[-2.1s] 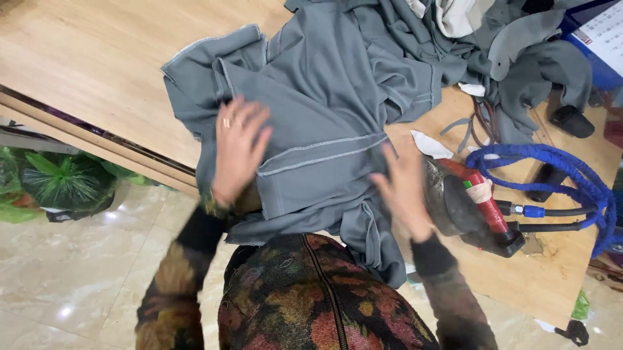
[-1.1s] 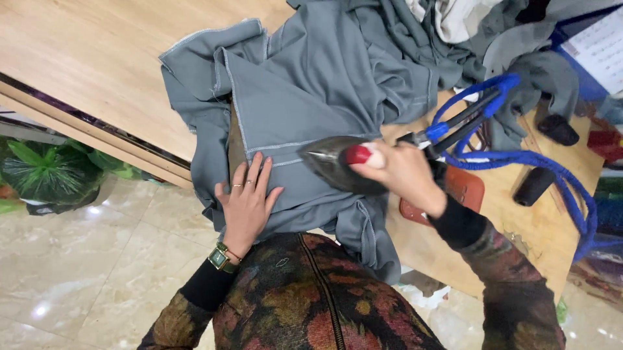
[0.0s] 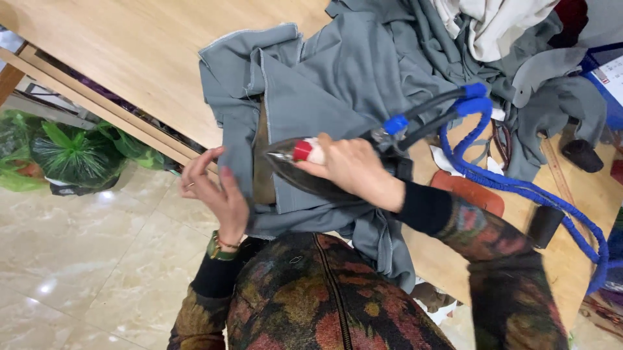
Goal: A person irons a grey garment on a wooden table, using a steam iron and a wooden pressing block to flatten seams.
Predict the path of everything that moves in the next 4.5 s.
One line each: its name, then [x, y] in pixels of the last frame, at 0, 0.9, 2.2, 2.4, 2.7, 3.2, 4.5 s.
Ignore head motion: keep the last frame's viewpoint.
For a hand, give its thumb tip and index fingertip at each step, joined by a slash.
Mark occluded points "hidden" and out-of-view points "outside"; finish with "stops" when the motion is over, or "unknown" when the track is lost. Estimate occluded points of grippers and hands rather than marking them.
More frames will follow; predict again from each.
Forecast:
steam iron with red handle: [326, 167] [339, 166] [362, 161] [389, 161] [407, 165] [467, 212] [476, 216]
grey garment: [316, 122] [316, 122] [324, 125] [323, 127] [326, 134] [329, 135] [331, 131]
olive-brown pressing block: [263, 160] [263, 160] [263, 160] [263, 160] [263, 160] [263, 160] [296, 173]
left hand: [224, 165]/[212, 149] [268, 173]/[262, 150] [302, 185]/[295, 153] [307, 188]/[299, 155] [303, 187]/[295, 156] [252, 125]/[233, 100] [298, 168]/[278, 153]
right hand: [299, 169]/[326, 152] [321, 170]/[344, 152] [345, 168]/[368, 146] [377, 161]/[397, 142] [397, 160]/[412, 145] [466, 195]/[478, 198] [406, 149]/[403, 152]

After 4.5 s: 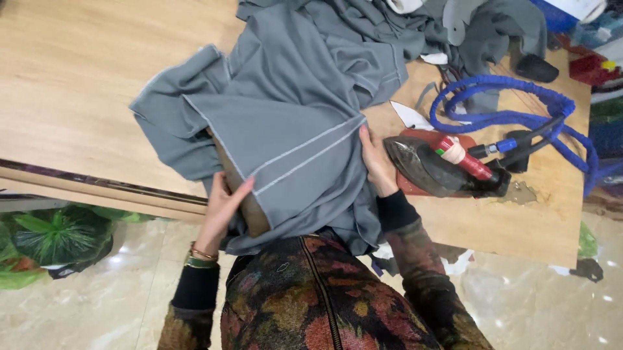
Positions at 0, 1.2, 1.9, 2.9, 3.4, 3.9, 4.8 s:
grey garment: [282, 131] [278, 19] [263, 47] [328, 91] [313, 86] [174, 111] [134, 55]
olive-brown pressing block: [243, 190] [164, 130] [175, 114] stops
white cloth: hidden hidden hidden [244, 137] [239, 156] hidden hidden
left hand: [257, 179]/[237, 171] [149, 151]/[130, 152] [214, 114]/[223, 85] [400, 233]/[401, 221] [276, 156]/[271, 129] [83, 90]/outside unknown
right hand: [359, 123]/[361, 127] outside [468, 200]/[488, 164] [303, 172]/[311, 174] [281, 179]/[284, 170] [346, 107]/[347, 92] [391, 68]/[391, 69]

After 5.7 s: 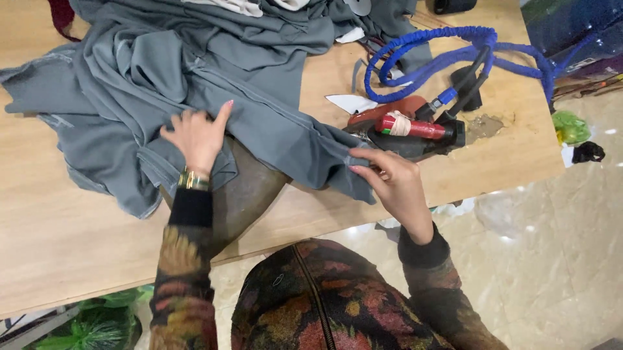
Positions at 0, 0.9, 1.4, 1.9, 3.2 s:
grey garment: [185, 102] [182, 136] [178, 127] [182, 130] [228, 104]
left hand: [230, 107]/[212, 122] [183, 169]/[169, 146] [173, 157]/[155, 140] [212, 179]/[198, 155] [217, 135]/[197, 133]
right hand: [349, 166]/[349, 147] [273, 155]/[271, 140] [280, 96]/[278, 95] [277, 142]/[266, 119] [341, 207]/[339, 192]

